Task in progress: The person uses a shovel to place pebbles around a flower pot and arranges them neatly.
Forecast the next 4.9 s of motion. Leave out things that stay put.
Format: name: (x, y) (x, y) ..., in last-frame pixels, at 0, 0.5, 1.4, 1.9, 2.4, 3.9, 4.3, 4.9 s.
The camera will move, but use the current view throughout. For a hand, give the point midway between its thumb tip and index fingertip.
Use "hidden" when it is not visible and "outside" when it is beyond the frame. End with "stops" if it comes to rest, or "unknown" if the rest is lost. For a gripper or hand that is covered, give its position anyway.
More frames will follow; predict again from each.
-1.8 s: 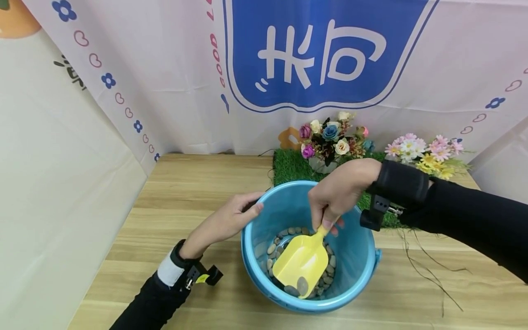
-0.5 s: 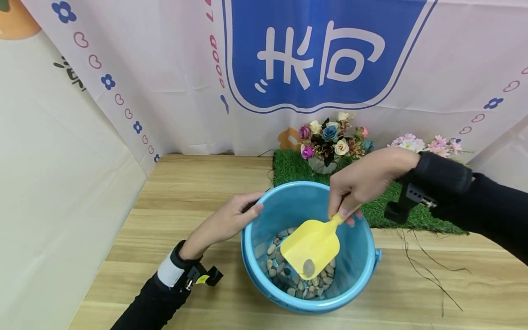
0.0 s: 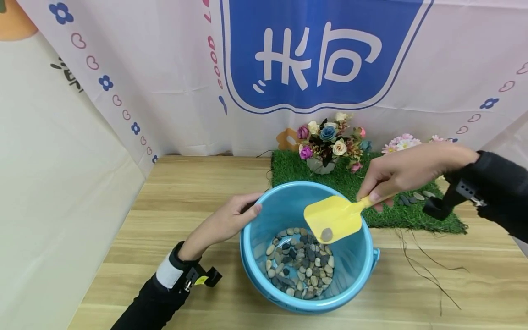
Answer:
yellow toy shovel: (340, 216) (374, 194) (409, 188) (421, 198) (424, 206) (425, 193) (414, 170) (370, 172)
gray oval pebble: (327, 235) (357, 205) (386, 186) (396, 195) (400, 202) (392, 202) stops
right hand: (360, 206) (394, 191) (426, 199) (433, 208) (436, 216) (439, 198) (435, 182) (397, 178)

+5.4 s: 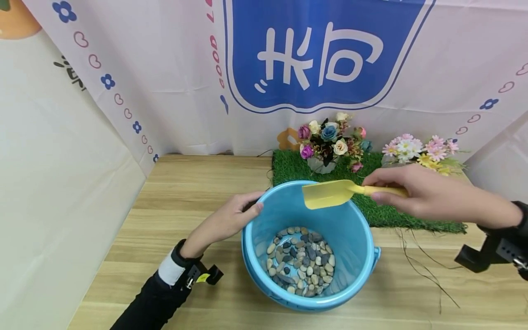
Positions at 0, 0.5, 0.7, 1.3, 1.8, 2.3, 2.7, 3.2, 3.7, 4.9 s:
yellow toy shovel: (337, 192) (316, 210) (310, 214) (303, 239) (304, 241) (303, 243) (301, 236) (303, 236) (302, 243) (294, 246)
right hand: (360, 194) (330, 211) (328, 217) (314, 231) (314, 234) (312, 235) (310, 232) (312, 231) (313, 237) (309, 235)

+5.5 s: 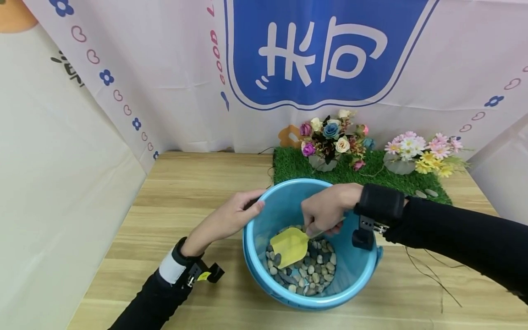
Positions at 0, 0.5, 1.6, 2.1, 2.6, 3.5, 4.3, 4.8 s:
yellow toy shovel: (295, 245) (295, 245) (291, 254) (296, 252) (297, 251) (333, 221) (409, 180) (419, 192)
dark gray pebble: (277, 259) (275, 261) (269, 265) (272, 268) (273, 263) (304, 224) (380, 173) (393, 182)
right hand: (311, 234) (312, 235) (310, 242) (316, 236) (321, 231) (358, 210) (430, 184) (442, 199)

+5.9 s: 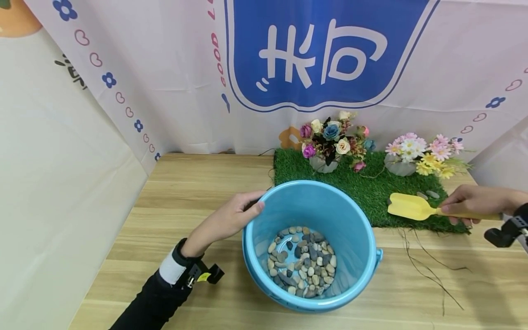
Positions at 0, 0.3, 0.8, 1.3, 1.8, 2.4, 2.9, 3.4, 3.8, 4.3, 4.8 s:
yellow toy shovel: (419, 208) (419, 207) (420, 203) (402, 175) (365, 167) (322, 192) (302, 216) (295, 230) (297, 235) (300, 241) (302, 241)
right hand: (431, 213) (430, 213) (437, 209) (417, 186) (385, 177) (343, 194) (323, 211) (308, 216) (304, 222) (308, 228) (309, 227)

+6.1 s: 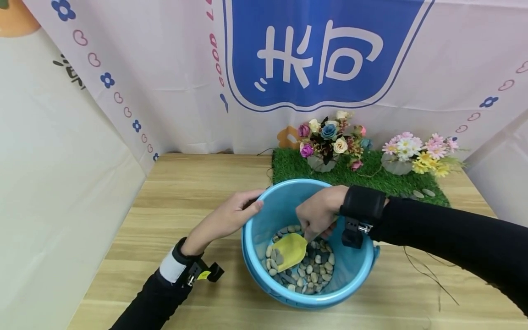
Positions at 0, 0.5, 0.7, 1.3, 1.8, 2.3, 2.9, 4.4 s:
yellow toy shovel: (294, 248) (294, 249) (293, 249) (291, 253) (291, 254) (293, 253) (298, 251) (341, 205)
pair of gray and beige pebbles: (277, 257) (276, 258) (275, 259) (274, 269) (272, 268) (273, 268) (274, 264) (311, 206)
right hand: (308, 237) (309, 236) (307, 238) (305, 240) (309, 236) (313, 235) (322, 232) (365, 199)

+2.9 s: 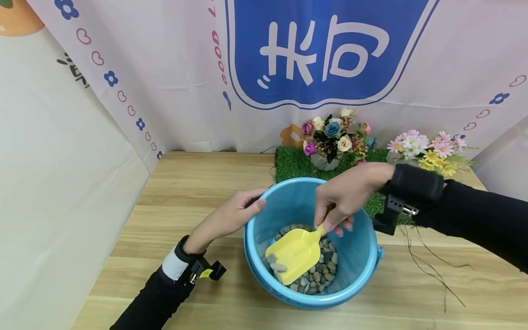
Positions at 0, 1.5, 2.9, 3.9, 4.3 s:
yellow toy shovel: (300, 250) (345, 205) (402, 193) (401, 208) (400, 205)
pair of gray and beige pebbles: (276, 264) (314, 206) (376, 186) (376, 200) (375, 199)
right hand: (325, 231) (370, 198) (421, 199) (415, 215) (414, 212)

